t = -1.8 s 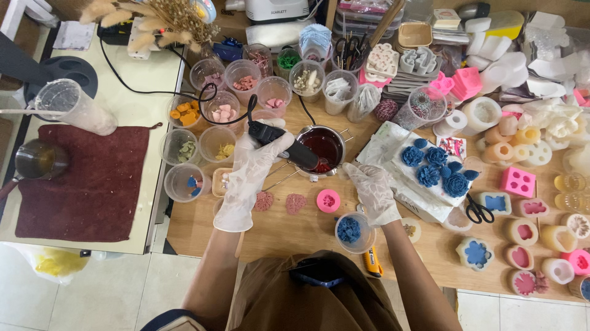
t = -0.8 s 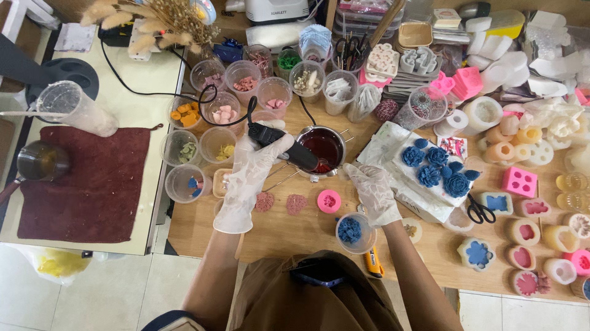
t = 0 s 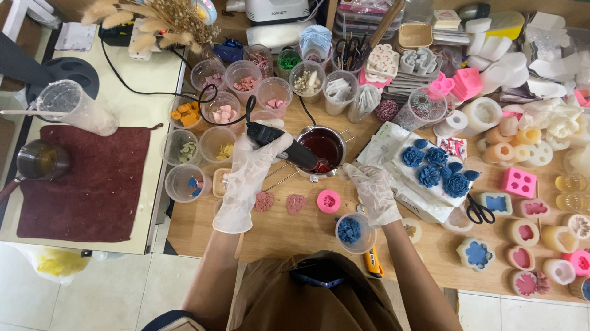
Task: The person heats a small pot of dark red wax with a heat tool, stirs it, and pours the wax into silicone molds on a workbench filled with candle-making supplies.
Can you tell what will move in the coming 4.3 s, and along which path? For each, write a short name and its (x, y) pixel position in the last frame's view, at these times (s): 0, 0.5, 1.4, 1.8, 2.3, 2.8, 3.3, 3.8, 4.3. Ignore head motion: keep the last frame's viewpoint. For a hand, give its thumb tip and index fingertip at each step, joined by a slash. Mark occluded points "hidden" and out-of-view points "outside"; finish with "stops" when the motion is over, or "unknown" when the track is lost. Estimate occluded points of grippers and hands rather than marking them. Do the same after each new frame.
black heat gun with red nozzle: (282, 146) (282, 146) (282, 146) (282, 146) (282, 147) (279, 147) (275, 144) (276, 145) (268, 141)
small metal spoon: (327, 167) (327, 166) (327, 165) (327, 166) (327, 165) (328, 162) (330, 151) (323, 166) (320, 162)
left hand: (288, 140)/(279, 124) (287, 140)/(279, 124) (287, 140)/(278, 124) (287, 140)/(279, 125) (287, 141)/(278, 126) (283, 141)/(274, 127) (278, 139)/(268, 124) (278, 140)/(268, 125) (269, 135)/(259, 120)
right hand: (346, 168)/(345, 180) (346, 168)/(343, 178) (346, 169)/(346, 180) (347, 169)/(345, 180) (347, 169)/(346, 181) (349, 164)/(343, 169) (345, 160)/(346, 163) (342, 162)/(340, 170) (328, 162)/(334, 162)

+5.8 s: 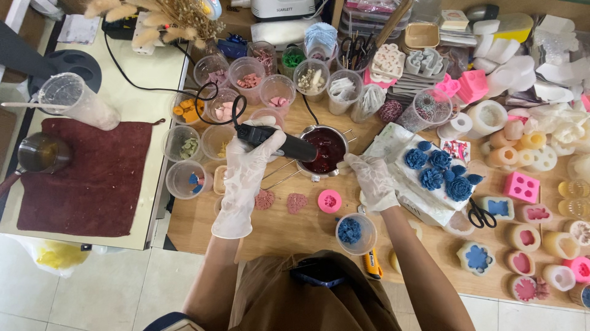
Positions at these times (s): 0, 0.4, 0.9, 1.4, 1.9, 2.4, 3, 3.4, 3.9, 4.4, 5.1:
black heat gun with red nozzle: (278, 142) (283, 144) (286, 144) (282, 142) (264, 142) (196, 185) (252, 217) (276, 206) (234, 204) (113, 182) (110, 186)
small metal spoon: (329, 154) (330, 164) (332, 165) (332, 165) (332, 165) (330, 166) (325, 167) (328, 165) (326, 164) stops
left hand: (280, 138)/(271, 122) (287, 138)/(277, 123) (291, 139)/(282, 123) (287, 139)/(278, 120) (253, 136)/(248, 122) (146, 178)/(165, 169) (226, 205)/(228, 202) (252, 187)/(257, 191) (173, 180)/(185, 181) (51, 222)/(77, 206) (107, 201)/(125, 208)

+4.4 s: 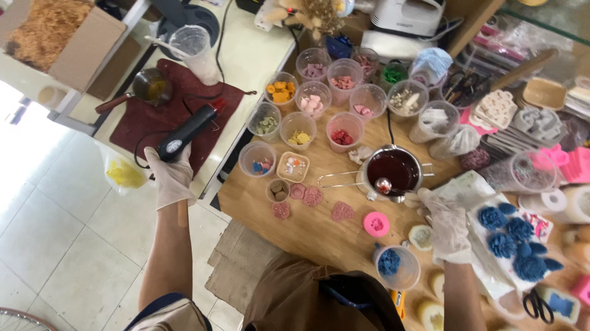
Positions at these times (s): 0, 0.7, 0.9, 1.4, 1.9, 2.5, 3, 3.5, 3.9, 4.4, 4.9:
small metal spoon: (393, 188) (400, 188) (403, 185) (418, 177) (391, 197) (391, 202) (395, 199) (429, 205) outside outside (563, 222)
left hand: (143, 146)/(163, 141) (194, 147)/(204, 159) (280, 157)/(276, 152) (389, 180)/(395, 165) (357, 184)/(361, 167) (355, 190)/(360, 176) (353, 190)/(358, 178) (369, 199)/(374, 191) (425, 219)/(429, 209) (484, 255)/(477, 242) (465, 265)/(459, 256)
right hand: (424, 193)/(415, 196) (425, 201)/(417, 203) (431, 199)/(423, 198) (445, 200)/(433, 194) (403, 216)/(396, 222) (390, 241)/(384, 227) (399, 226)/(395, 224) (450, 239)/(438, 230) outside outside outside

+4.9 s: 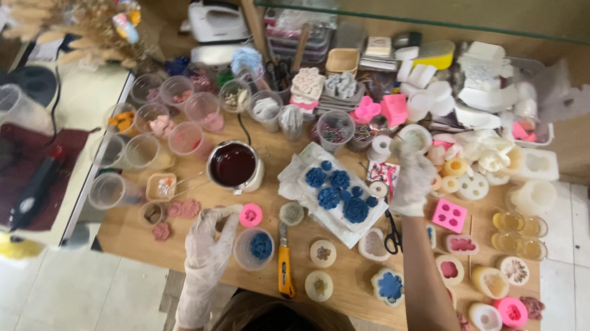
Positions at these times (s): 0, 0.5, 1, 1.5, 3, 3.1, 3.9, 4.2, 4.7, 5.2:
black heat gun with red nozzle: (37, 188) (37, 188) (37, 188) (37, 188) (37, 188) (37, 188) (8, 193) (40, 172) (92, 157) (122, 163)
small metal spoon: (303, 157) (194, 168) (187, 168) (168, 157) (186, 162) (184, 160) (182, 164) (179, 166) (188, 163) (188, 163)
left hand: (235, 218)/(232, 213) (158, 204)/(157, 200) (115, 193)/(117, 186) (111, 182)/(112, 174) (6, 180)/(20, 182) outside/(18, 182) outside outside (37, 161)/(38, 140) (96, 170)/(88, 143)
right hand: (403, 149)/(397, 144) (242, 178)/(245, 179) (223, 164)/(227, 170) (220, 160)/(219, 165) (231, 164)/(232, 165) (229, 163)/(230, 165) (228, 164)/(230, 167) (228, 167)/(228, 170) (234, 162)/(246, 161) (93, 166)/(83, 153)

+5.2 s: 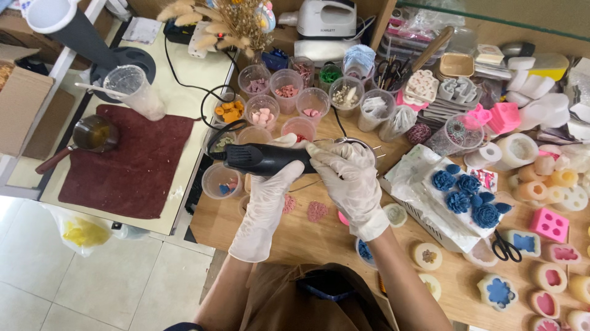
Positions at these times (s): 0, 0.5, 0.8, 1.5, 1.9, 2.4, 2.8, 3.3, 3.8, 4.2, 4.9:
black heat gun with red nozzle: (288, 160) (270, 152) (270, 154) (275, 156) (286, 156) (284, 155) (282, 156) (278, 161) (258, 163) (134, 160) (141, 174)
left hand: (300, 167)/(290, 139) (282, 154)/(270, 135) (282, 157)/(270, 137) (235, 150)/(250, 136) (260, 150)/(260, 135) (261, 147)/(259, 134) (259, 149)/(258, 134) (244, 152)/(253, 137) (217, 156)/(231, 139) (55, 177)/(90, 159) (111, 187)/(138, 194)
right hand: (314, 164)/(312, 151) (364, 161)/(363, 158) (351, 162)/(353, 137) (378, 149)/(386, 136) (364, 171)/(375, 175) (370, 174)/(375, 181) (370, 178)/(380, 178) (325, 200)/(327, 204) (331, 191)/(331, 190) (352, 200)/(350, 196) (368, 162)/(369, 163)

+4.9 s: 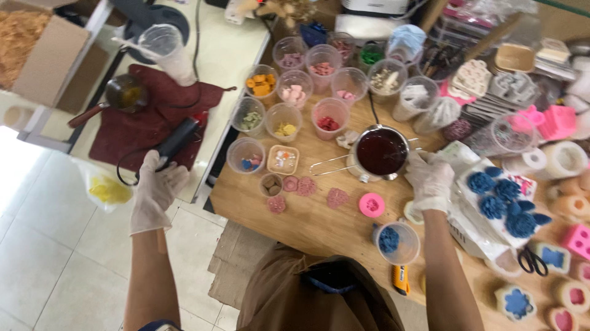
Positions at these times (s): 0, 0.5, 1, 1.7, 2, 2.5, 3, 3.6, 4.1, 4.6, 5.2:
small metal spoon: (394, 156) (395, 147) (395, 165) (325, 97) (262, 101) (294, 119) (389, 150) (390, 146) (393, 156) (404, 158) (404, 158)
small steel melting pot with wire handle: (382, 152) (382, 152) (384, 154) (317, 105) (254, 116) (289, 131) (377, 158) (376, 154) stops
left hand: (147, 154)/(170, 162) (313, 170)/(306, 146) (350, 176)/(339, 169) (291, 154)/(281, 157) (238, 171)/(225, 181) (267, 183)/(261, 180) (345, 189)/(331, 187) (347, 179)/(337, 173) (348, 177)/(344, 154) (336, 183)/(331, 148) (397, 211)/(409, 189)
right hand: (410, 153)/(410, 155) (405, 148)/(409, 147) (410, 160)/(405, 163) (480, 128)/(449, 132) (466, 145)/(445, 143) (386, 178)/(388, 156) (460, 189)/(444, 185) (397, 134)/(404, 133) (409, 155)/(413, 158) (440, 177)/(432, 174) (480, 330)/(483, 324)

